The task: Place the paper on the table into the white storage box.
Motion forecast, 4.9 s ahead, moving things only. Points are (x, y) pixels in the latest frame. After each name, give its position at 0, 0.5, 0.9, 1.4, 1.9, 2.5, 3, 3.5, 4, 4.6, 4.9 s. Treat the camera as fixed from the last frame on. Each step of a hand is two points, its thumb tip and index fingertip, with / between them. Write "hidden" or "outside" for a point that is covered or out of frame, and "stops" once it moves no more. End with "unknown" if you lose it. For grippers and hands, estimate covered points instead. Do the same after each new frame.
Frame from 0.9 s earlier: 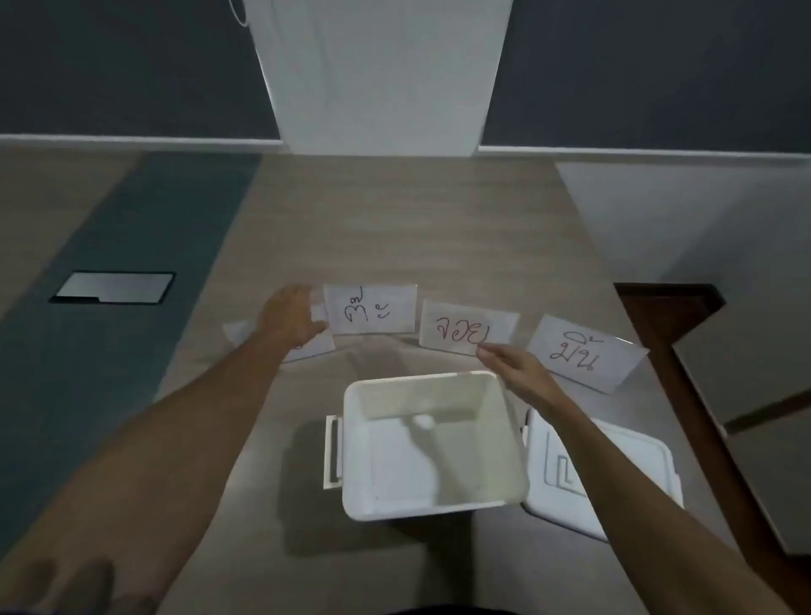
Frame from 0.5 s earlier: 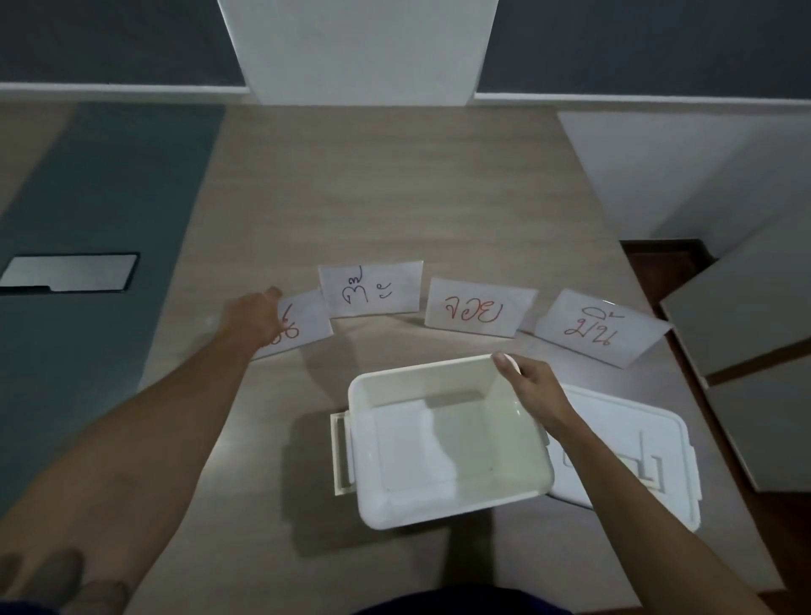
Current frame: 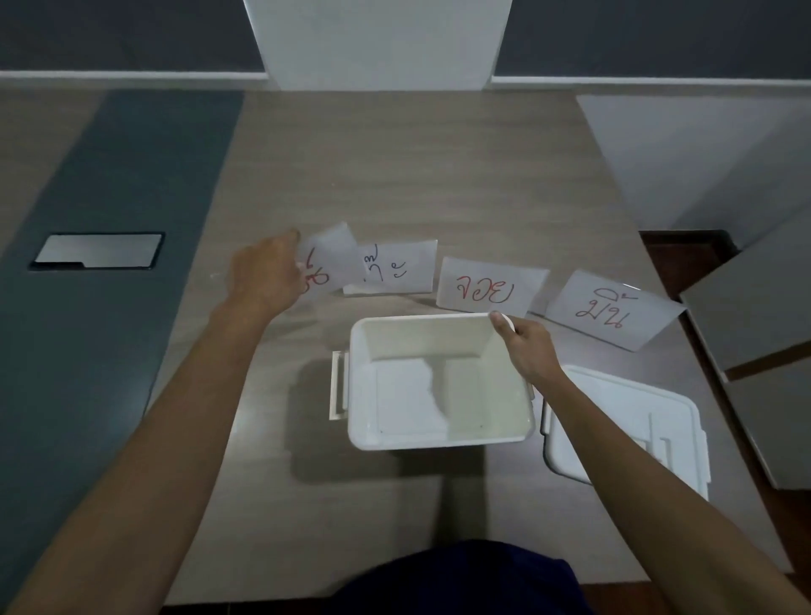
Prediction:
white paper card with red writing: (304, 266) (439, 370) (428, 433) (437, 426) (437, 426) hidden hidden hidden hidden hidden hidden
white paper card with dark blue writing: (388, 268) (388, 268) (388, 268) (393, 267) (421, 230) (448, 422) (442, 421) (442, 421) hidden hidden hidden
white paper card with red จอย: (489, 288) (489, 288) (489, 288) (489, 288) (489, 288) (489, 288) (489, 288) (464, 267) (448, 400) (480, 379) (480, 379)
white paper card with red มิ้น: (611, 309) (611, 309) (611, 309) (611, 309) (611, 309) (611, 309) (611, 309) (611, 309) (611, 309) (611, 309) (600, 295)
white storage box: (438, 382) (437, 382) (436, 382) (446, 377) (447, 375) (446, 375) (450, 374) (452, 365) (460, 355) (480, 347) (483, 343)
left hand: (293, 268)/(291, 255) (446, 367)/(442, 355) (474, 405)/(445, 427) (397, 266)/(391, 235) (399, 225)/(396, 221) (456, 404)/(424, 433) (367, 350)/(367, 322) (369, 338)/(369, 308) (376, 332)/(376, 304) (398, 317)/(400, 290) (403, 315)/(405, 287)
right hand: (494, 314)/(503, 348) (499, 311)/(486, 324) (500, 312)/(492, 335) (507, 309)/(523, 344) (508, 310)/(518, 347) (510, 309)/(511, 342) (496, 267)/(497, 245) (495, 254)/(493, 241) (444, 378)/(463, 407) (618, 301)/(630, 276) (618, 283)/(618, 274)

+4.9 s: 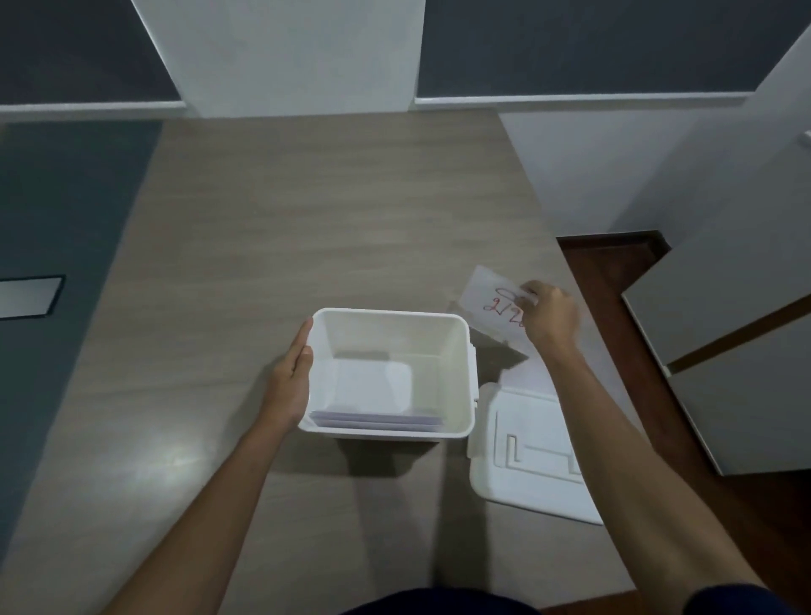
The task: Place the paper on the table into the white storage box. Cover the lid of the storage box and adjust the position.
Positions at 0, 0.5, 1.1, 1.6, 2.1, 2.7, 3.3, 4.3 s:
white paper card with red มิ้น: (511, 313) (384, 357) (379, 411) (379, 411) (379, 411) hidden hidden hidden
white storage box: (388, 374) (389, 373) (385, 375) (397, 392) (397, 392) (397, 392) (397, 392) (381, 397)
white plastic box lid: (549, 454) (549, 454) (549, 454) (549, 454) (576, 481) (499, 342) (390, 360) (383, 340)
left hand: (307, 350)/(310, 321) (308, 349)/(310, 321) (307, 346)/(305, 320) (556, 393)/(544, 348) (551, 449)/(507, 425) (462, 316)/(428, 292) (337, 359)/(318, 366) (324, 343)/(301, 332)
right hand: (524, 301)/(525, 291) (396, 340)/(392, 331) (448, 355)/(445, 348) (579, 474)/(612, 451) (614, 498)/(656, 494) (562, 360)/(569, 358) (441, 343)/(464, 333) (439, 317)/(466, 301)

